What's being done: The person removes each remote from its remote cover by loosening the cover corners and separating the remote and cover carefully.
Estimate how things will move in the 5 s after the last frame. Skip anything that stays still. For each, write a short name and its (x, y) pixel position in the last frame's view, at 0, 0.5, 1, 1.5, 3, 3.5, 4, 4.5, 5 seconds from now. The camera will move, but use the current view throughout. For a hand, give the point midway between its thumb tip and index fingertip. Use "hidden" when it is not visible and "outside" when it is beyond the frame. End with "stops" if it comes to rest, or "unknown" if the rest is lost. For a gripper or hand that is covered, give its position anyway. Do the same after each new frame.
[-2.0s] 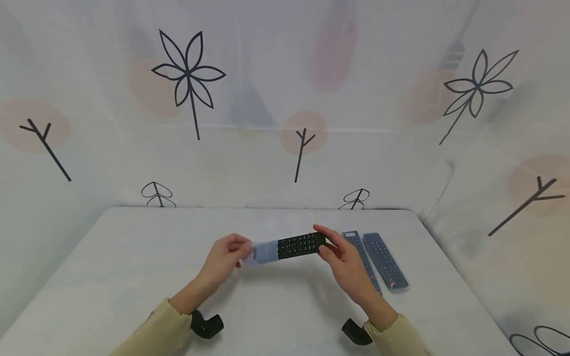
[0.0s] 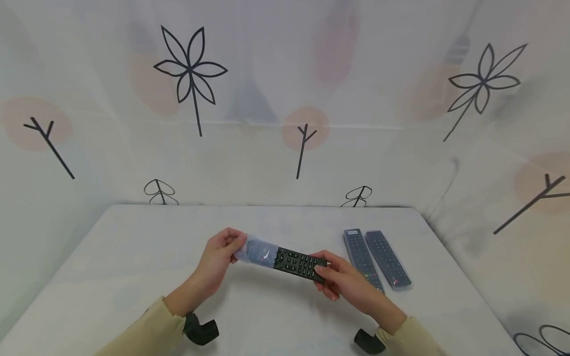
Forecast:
black remote control: (286, 260) (289, 262) (290, 264) (291, 266) (293, 269) (294, 274) stops
translucent plastic remote cover: (257, 252) (259, 254) (259, 258) (257, 258) (249, 261) (247, 264) (246, 266) (241, 267) (239, 268)
left hand: (253, 240) (253, 245) (250, 248) (247, 249) (240, 253) (239, 256) (237, 258) (233, 258) (231, 260)
right hand: (318, 264) (321, 265) (324, 267) (325, 270) (328, 273) (330, 278) stops

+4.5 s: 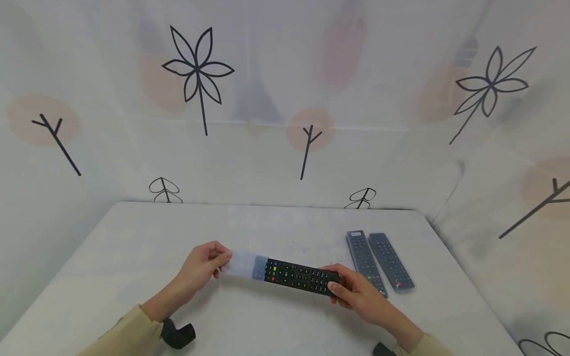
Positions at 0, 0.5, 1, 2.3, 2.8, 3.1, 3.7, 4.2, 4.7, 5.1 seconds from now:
black remote control: (296, 276) (296, 277) (297, 278) (312, 279) (308, 293) (302, 296) (290, 286) (275, 271) (261, 269) (251, 268)
translucent plastic remote cover: (245, 266) (243, 267) (240, 266) (210, 252) (208, 266) (210, 264) (215, 259) (214, 264) stops
left hand: (237, 257) (235, 259) (232, 258) (209, 240) (212, 245) (219, 245) stops
right hand: (331, 279) (332, 281) (333, 281) (346, 280) (340, 289) (335, 289) (326, 274) (312, 255) (296, 247) (284, 246)

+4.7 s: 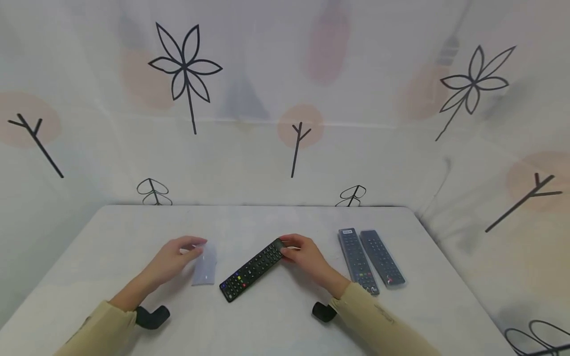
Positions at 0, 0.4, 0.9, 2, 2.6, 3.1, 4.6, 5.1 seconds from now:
black remote control: (253, 269) (243, 269) (230, 273) (225, 273) stops
left hand: (211, 247) (211, 247) (212, 247) (212, 250) (214, 250) (215, 251) (224, 265) (225, 265)
right hand: (288, 246) (276, 246) (258, 247) (241, 262) (243, 266) (256, 262) (367, 250) (372, 255)

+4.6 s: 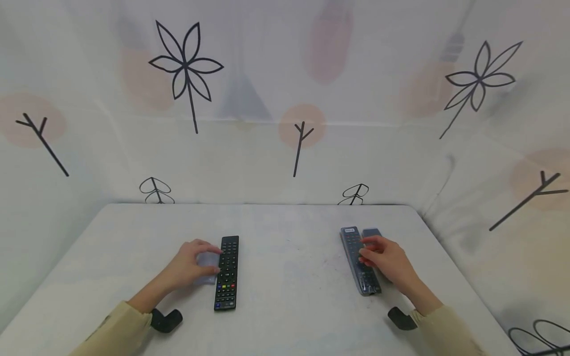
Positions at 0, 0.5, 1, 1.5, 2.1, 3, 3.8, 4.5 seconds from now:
remote in plastic cover with white label: (359, 260) (359, 260) (358, 260) (356, 259) (357, 259) (342, 262) (322, 272) (301, 283)
left hand: (227, 264) (227, 264) (228, 264) (228, 264) (228, 264) (229, 254) (237, 246) (269, 254)
right hand: (370, 248) (375, 254) (371, 252) (366, 250) (368, 250) (353, 252) (332, 261) (309, 271)

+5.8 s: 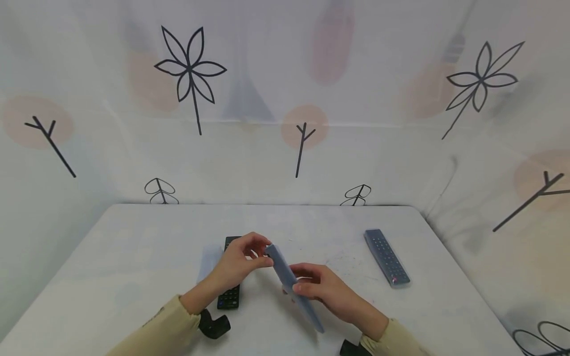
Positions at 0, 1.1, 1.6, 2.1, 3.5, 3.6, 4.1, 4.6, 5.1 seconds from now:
remote in plastic cover with white label: (294, 286) (285, 269) (281, 265) stops
left hand: (280, 254) (279, 250) (285, 249) (293, 250) (289, 245) stops
right hand: (296, 276) (289, 270) (288, 267) (295, 253) (293, 242) (293, 242) (294, 241) stops

